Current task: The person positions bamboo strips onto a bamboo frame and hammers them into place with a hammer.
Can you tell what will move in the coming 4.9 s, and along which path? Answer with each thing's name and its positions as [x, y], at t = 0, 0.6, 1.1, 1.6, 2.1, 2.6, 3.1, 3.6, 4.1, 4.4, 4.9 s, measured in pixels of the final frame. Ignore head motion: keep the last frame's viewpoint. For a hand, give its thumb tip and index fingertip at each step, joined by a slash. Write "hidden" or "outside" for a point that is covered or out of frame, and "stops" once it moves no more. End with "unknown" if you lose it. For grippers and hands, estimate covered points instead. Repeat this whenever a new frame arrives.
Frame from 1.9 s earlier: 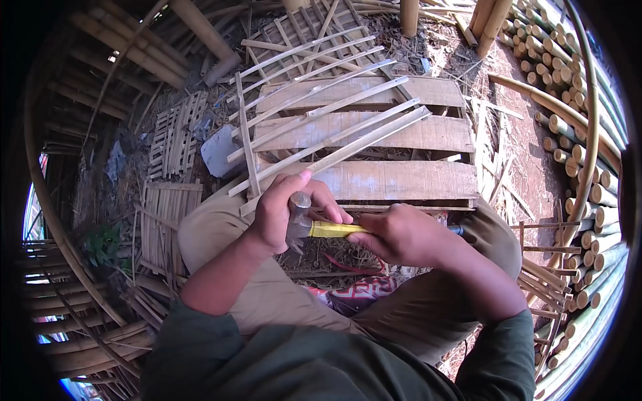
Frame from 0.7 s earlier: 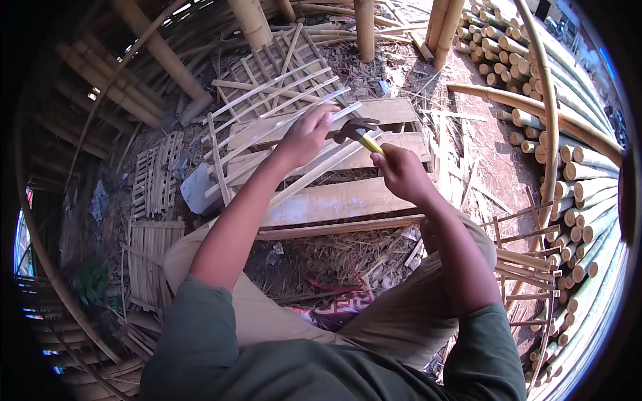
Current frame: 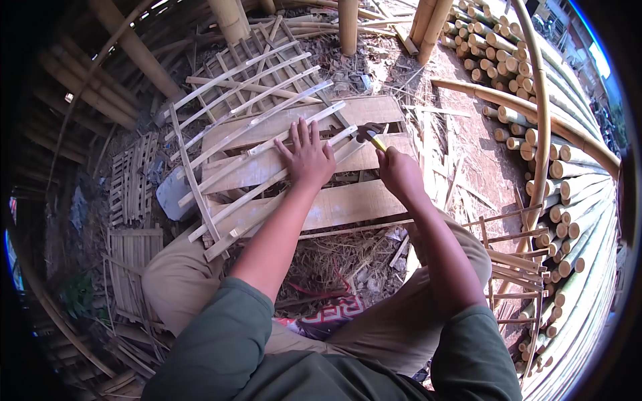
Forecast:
claw hammer with yellow and black handle: [380, 146] [380, 132] [383, 144] [391, 153] [391, 134] [405, 147] [410, 134] [408, 138] stops
right hand: [380, 151]/[389, 162] [376, 142]/[386, 152] [375, 148]/[382, 162] [391, 125]/[388, 159] [377, 112]/[388, 142] [364, 120]/[392, 140] [364, 111]/[391, 128] [363, 117]/[387, 132] [363, 120]/[387, 133] [362, 115]/[383, 131] [364, 121]/[389, 135]

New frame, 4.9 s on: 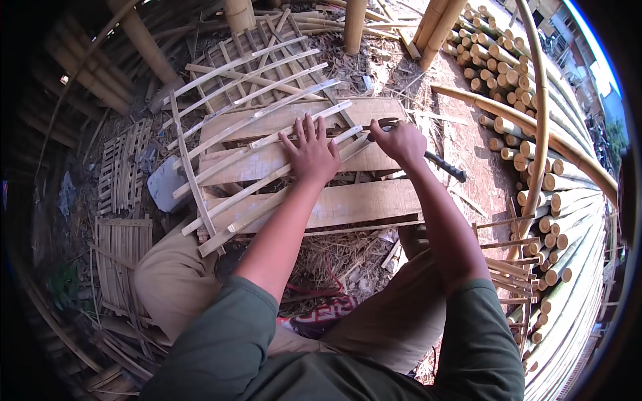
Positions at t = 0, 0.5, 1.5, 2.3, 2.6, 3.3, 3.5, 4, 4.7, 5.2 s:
claw hammer with yellow and black handle: [413, 146] [433, 141] [390, 146] [377, 157] [382, 150] [392, 134] [382, 137] [380, 130] [405, 121] [396, 131]
slatted bamboo frame: [249, 119] [254, 118] [260, 118] [268, 118] [268, 118] [268, 118] [272, 116] [270, 117] [268, 118] [276, 118]
loose bamboo strip: [279, 196] [279, 196] [284, 190] [339, 205] [339, 205] [339, 205] [361, 189] [355, 179] [332, 175] [348, 194]
left hand: [330, 141]/[319, 115] [347, 160]/[326, 137] [334, 165]/[324, 150] [345, 134]/[350, 127] [353, 125]/[358, 120] [303, 154]/[291, 151] [310, 164]/[295, 162] [309, 152]/[292, 158] [317, 141]/[305, 149] [319, 163]/[309, 161]
right hand: [372, 123]/[394, 138] [394, 106]/[408, 125] [377, 119]/[374, 149] [360, 164]/[372, 169] [372, 157]/[372, 158] [378, 141]/[384, 152] [369, 147]/[372, 150] [361, 137]/[371, 137] [384, 124]/[397, 132] [378, 137]/[388, 145]

